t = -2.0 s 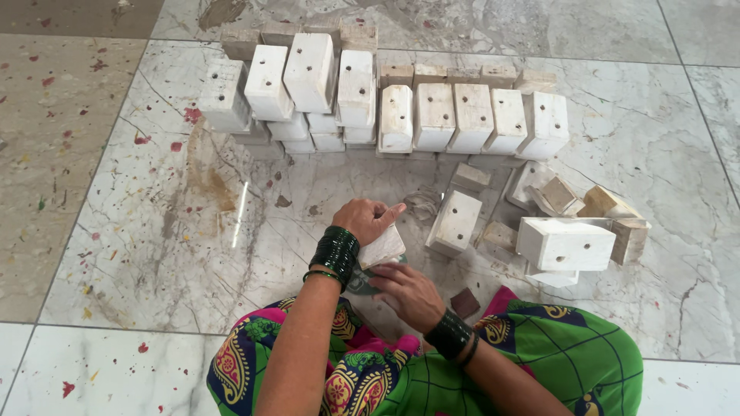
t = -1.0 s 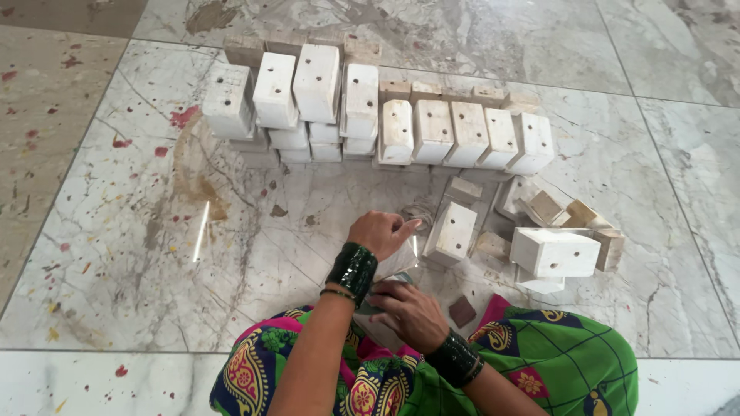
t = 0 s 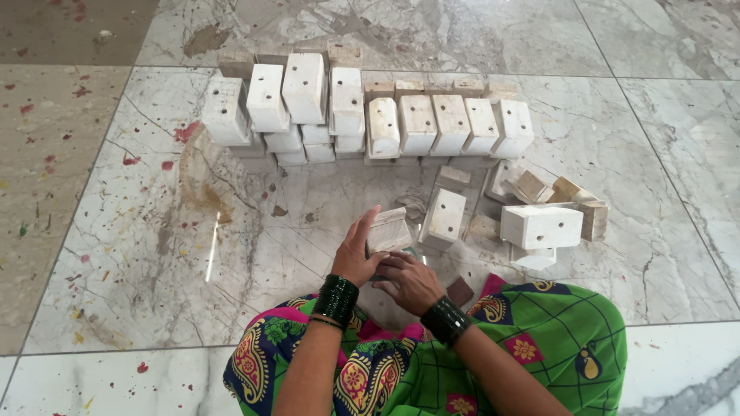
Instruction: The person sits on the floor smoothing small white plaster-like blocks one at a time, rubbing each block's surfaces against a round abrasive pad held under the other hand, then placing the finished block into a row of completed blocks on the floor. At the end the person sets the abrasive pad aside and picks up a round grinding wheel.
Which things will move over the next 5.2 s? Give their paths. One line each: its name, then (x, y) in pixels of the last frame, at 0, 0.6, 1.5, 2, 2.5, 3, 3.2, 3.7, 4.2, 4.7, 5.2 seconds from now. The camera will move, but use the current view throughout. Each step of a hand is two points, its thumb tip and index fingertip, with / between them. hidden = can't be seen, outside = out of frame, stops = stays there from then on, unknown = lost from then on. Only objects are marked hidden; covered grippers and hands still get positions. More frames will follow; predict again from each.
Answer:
right hand: (375, 287)/(375, 273) (391, 285)/(390, 271) (384, 293)/(384, 274) (378, 290)/(381, 275) (373, 290)/(377, 275) (374, 288)/(377, 275) (376, 294)/(379, 280) (381, 289)/(385, 275) stops

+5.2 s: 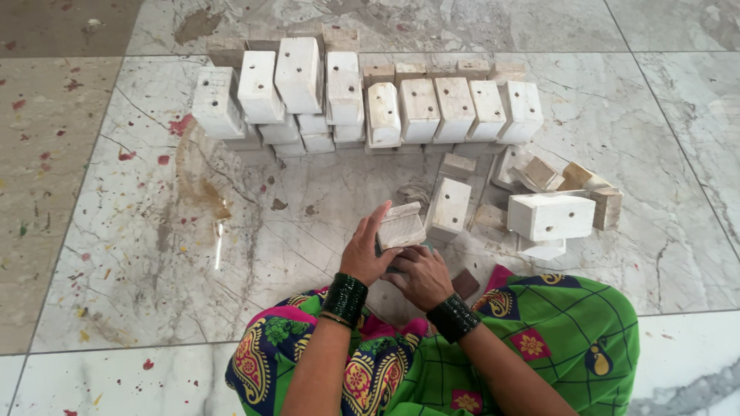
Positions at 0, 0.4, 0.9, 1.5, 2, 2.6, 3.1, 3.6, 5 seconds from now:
right hand: (387, 279)/(389, 264) (383, 283)/(389, 266) (380, 285)/(386, 268) (376, 294)/(380, 277) (380, 293)/(386, 276) (381, 284)/(387, 266) (383, 285)/(389, 267) (381, 284)/(386, 266) (386, 283)/(392, 262)

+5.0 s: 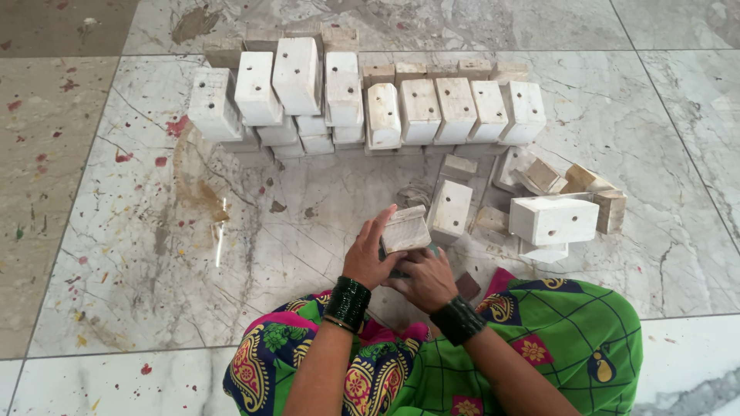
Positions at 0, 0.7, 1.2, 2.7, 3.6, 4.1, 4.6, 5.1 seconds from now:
round green abrasive pad: (413, 259) (417, 263) (415, 263) (415, 262) (413, 268) (409, 274) (407, 275) (407, 280)
right hand: (386, 286)/(393, 265) (395, 291)/(403, 271) (396, 292)/(404, 273) (385, 288)/(392, 268) (384, 301)/(391, 279) (385, 309)/(393, 283) (385, 314)/(391, 288) (389, 318)/(392, 293)

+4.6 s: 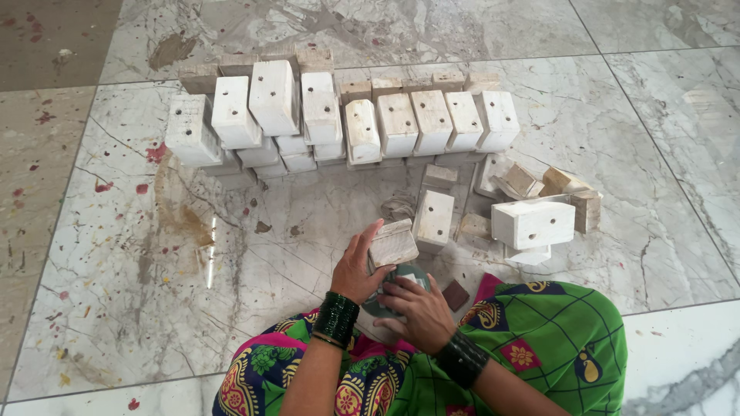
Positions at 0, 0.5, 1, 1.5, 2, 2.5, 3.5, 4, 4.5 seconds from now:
round green abrasive pad: (397, 285) (396, 290) (404, 284) (407, 282) (407, 283) (411, 281) (416, 272) stops
right hand: (377, 326)/(382, 299) (381, 330)/(383, 305) (387, 317)/(390, 292) (389, 313)/(393, 289) (387, 313)/(391, 289) (394, 313)/(398, 288) (395, 303)/(399, 284) (394, 299)/(396, 280) (385, 302)/(388, 282)

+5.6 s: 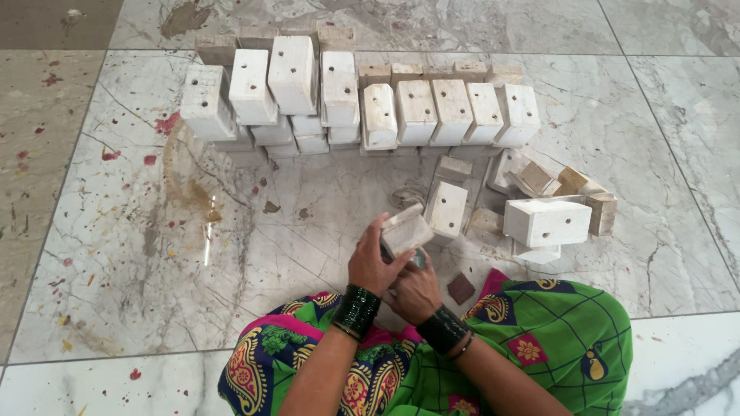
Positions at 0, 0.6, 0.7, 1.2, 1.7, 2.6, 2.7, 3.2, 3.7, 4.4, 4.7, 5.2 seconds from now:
small white block with wooden ledge: (406, 231) (350, 206) (356, 200) (358, 196) (356, 189) (367, 177) (369, 177) (375, 178) (368, 192) (368, 192) (362, 194) (355, 198)
round green abrasive pad: (413, 261) (370, 252) (382, 257) (388, 236) (389, 220) (394, 205) (395, 205) (404, 209) (403, 218) (403, 221) (396, 232) (385, 247)
left hand: (412, 251)/(382, 212) (360, 225)/(329, 185) (364, 219)/(336, 181) (369, 213)/(337, 167) (373, 210)/(335, 153) (368, 196)/(339, 146) (359, 189)/(340, 141) (365, 202)/(353, 150) (292, 237)/(272, 216) (282, 230)/(267, 209) (372, 211)/(357, 167) (346, 202)/(347, 170)
right hand: (376, 291)/(381, 273) (347, 291)/(344, 267) (362, 287)/(365, 261) (360, 268)/(365, 243) (367, 242)/(365, 233) (376, 229)/(377, 221) (377, 228)/(378, 220) (382, 239)/(378, 218) (393, 247)/(388, 226) (394, 246)/(387, 223) (379, 269)/(376, 241) (362, 276)/(364, 248)

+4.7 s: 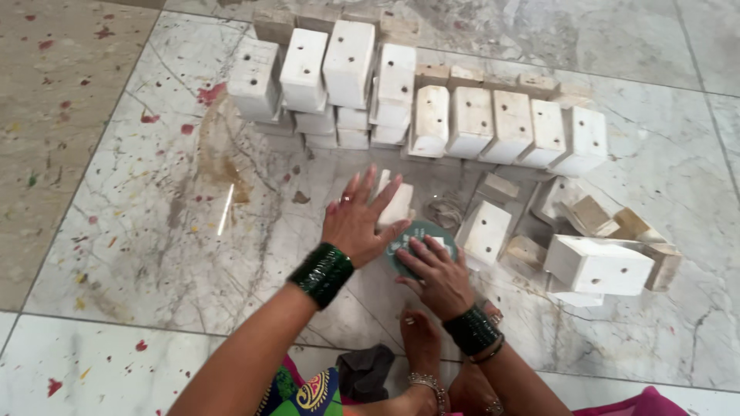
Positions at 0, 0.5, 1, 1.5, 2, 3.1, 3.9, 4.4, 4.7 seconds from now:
small white block with wooden ledge: (395, 203) (385, 204) (377, 196) (378, 195) (383, 193) (382, 196) stops
round green abrasive pad: (423, 248) (409, 262) (404, 255) (400, 253) (407, 231) (398, 253) (398, 249) (401, 228) (400, 247)
left hand: (405, 225)/(397, 176) (377, 208)/(383, 175) (367, 202)/(378, 171) (367, 197)/(382, 172) (370, 197)/(384, 172) (366, 201)/(386, 176) stops
right hand: (399, 284)/(401, 254) (381, 289)/(387, 259) (374, 287)/(381, 262) (370, 277)/(378, 248) (377, 259)/(384, 235) (387, 272)/(374, 248) (390, 272)/(373, 247) (390, 256)/(376, 231) (387, 274)/(374, 250)

